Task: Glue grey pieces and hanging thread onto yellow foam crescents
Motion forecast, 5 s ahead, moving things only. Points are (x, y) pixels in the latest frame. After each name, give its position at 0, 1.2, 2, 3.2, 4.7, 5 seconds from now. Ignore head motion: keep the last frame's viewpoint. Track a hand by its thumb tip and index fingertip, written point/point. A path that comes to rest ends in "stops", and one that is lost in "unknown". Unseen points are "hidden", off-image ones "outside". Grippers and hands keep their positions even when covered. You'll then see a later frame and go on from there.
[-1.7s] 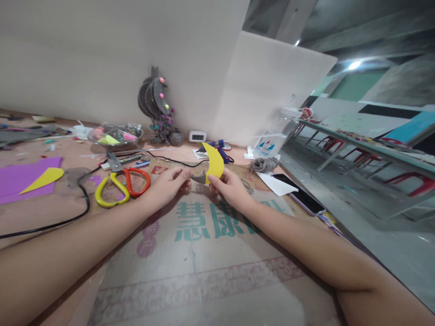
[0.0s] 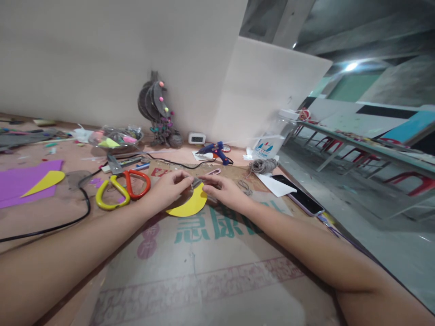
blue hot glue gun: (216, 149) (216, 149) (211, 149) (222, 184) (218, 188) (218, 188)
right hand: (202, 188)/(198, 180) (231, 165)/(229, 166) (214, 157)/(217, 154) (218, 191)/(221, 191) (214, 194)/(224, 194) (215, 195)/(223, 196)

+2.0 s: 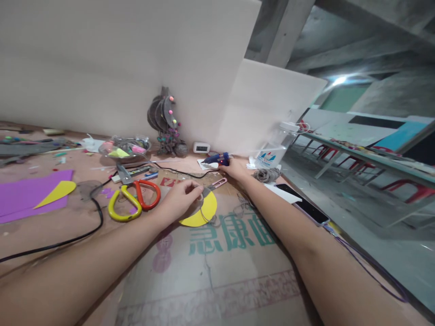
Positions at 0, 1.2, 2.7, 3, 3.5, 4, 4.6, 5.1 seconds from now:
blue hot glue gun: (219, 159) (239, 197) (234, 199) (234, 200) (234, 198) (234, 196) (234, 195) (239, 185)
right hand: (220, 167)/(222, 163) (229, 202)/(231, 202) (225, 205)/(234, 205) (225, 205)/(232, 206) (226, 204)/(230, 204) (226, 202)/(232, 204) (227, 201)/(229, 199) (232, 188)/(233, 190)

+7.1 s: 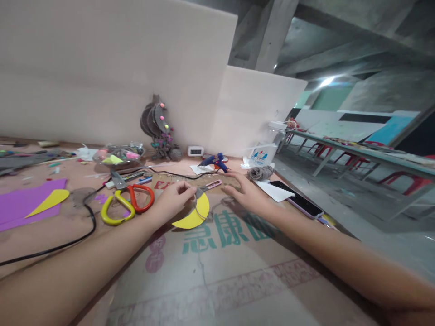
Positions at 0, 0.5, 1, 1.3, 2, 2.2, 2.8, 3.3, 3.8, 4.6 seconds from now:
yellow foam crescent with grey tip and thread: (198, 213) (196, 207) (195, 208) (196, 211) (197, 216) (198, 219) (197, 221) (199, 224) (201, 226) (205, 217)
left hand: (198, 188)/(193, 195) (194, 182)/(191, 190) (194, 183)/(190, 190) (197, 186)/(192, 194) (199, 190)/(194, 197) (202, 194)/(196, 199) (202, 194)/(196, 201) (203, 198)/(197, 204) (203, 202)/(199, 206) (203, 192)/(197, 200)
right hand: (226, 186)/(224, 176) (209, 218)/(210, 204) (229, 196)/(235, 203) (224, 198)/(220, 175) (213, 204)/(212, 206) (212, 202)/(211, 203) (214, 203)/(212, 204) (214, 201)/(213, 202) (215, 200)/(214, 201) (214, 200)/(214, 206)

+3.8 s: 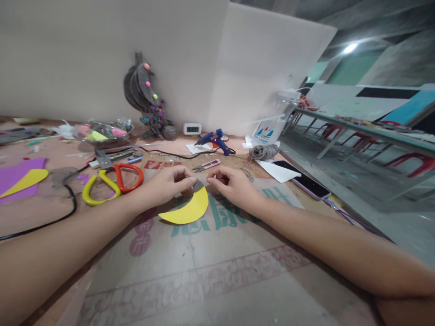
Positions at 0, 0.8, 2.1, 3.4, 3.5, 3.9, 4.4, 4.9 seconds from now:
yellow foam crescent with grey tip and thread: (194, 207) (199, 198) (206, 205) (206, 200) (207, 200) (207, 206) (211, 210) (209, 204)
left hand: (196, 182)/(193, 186) (196, 170)/(190, 180) (198, 177)/(195, 188) (199, 177)/(195, 187) (198, 177)/(194, 188) (200, 182)/(195, 190) (200, 188)/(194, 194) (199, 180)/(195, 190)
right hand: (210, 180)/(209, 181) (210, 180)/(210, 186) (208, 181)/(211, 190) (211, 177)/(213, 186) (215, 174)/(211, 175) (212, 180)/(204, 174) (211, 179)/(208, 181) (216, 171)/(213, 178)

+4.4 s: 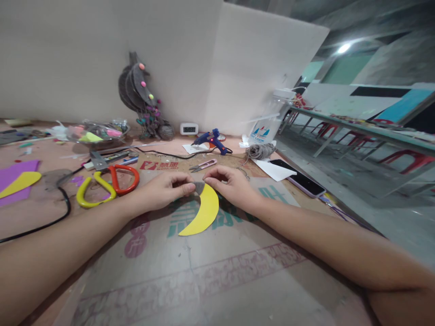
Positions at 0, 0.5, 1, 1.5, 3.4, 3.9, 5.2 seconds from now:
yellow foam crescent with grey tip and thread: (207, 209) (205, 204) (206, 206) (207, 207) (205, 201) (204, 194) (204, 164)
left hand: (195, 187)/(191, 194) (195, 179)/(191, 190) (196, 183)/(194, 189) (197, 185)/(195, 191) (195, 178)/(189, 188) (191, 170)/(188, 181) (186, 165)/(179, 175)
right hand: (207, 179)/(204, 180) (211, 171)/(209, 178) (206, 180)/(200, 178) (206, 180)/(202, 182) (230, 205)/(220, 199) (206, 180)/(207, 178) (225, 171)/(221, 167)

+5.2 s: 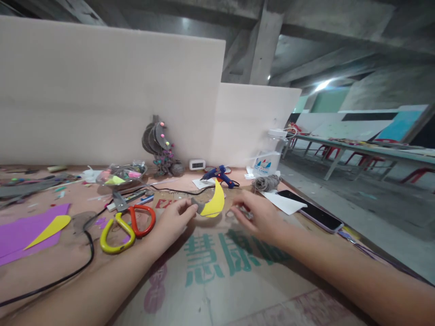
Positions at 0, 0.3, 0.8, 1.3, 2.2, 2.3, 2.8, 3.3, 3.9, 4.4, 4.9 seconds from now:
blue hot glue gun: (218, 173) (218, 173) (217, 172) (220, 168) (236, 212) (234, 216) (230, 217) stops
right hand: (235, 210)/(231, 207) (240, 184)/(238, 181) (219, 183)/(221, 177) (221, 179)/(224, 176) (229, 219)/(230, 222) (228, 224)/(233, 226) (224, 224)/(229, 226) (222, 224)/(221, 218) stops

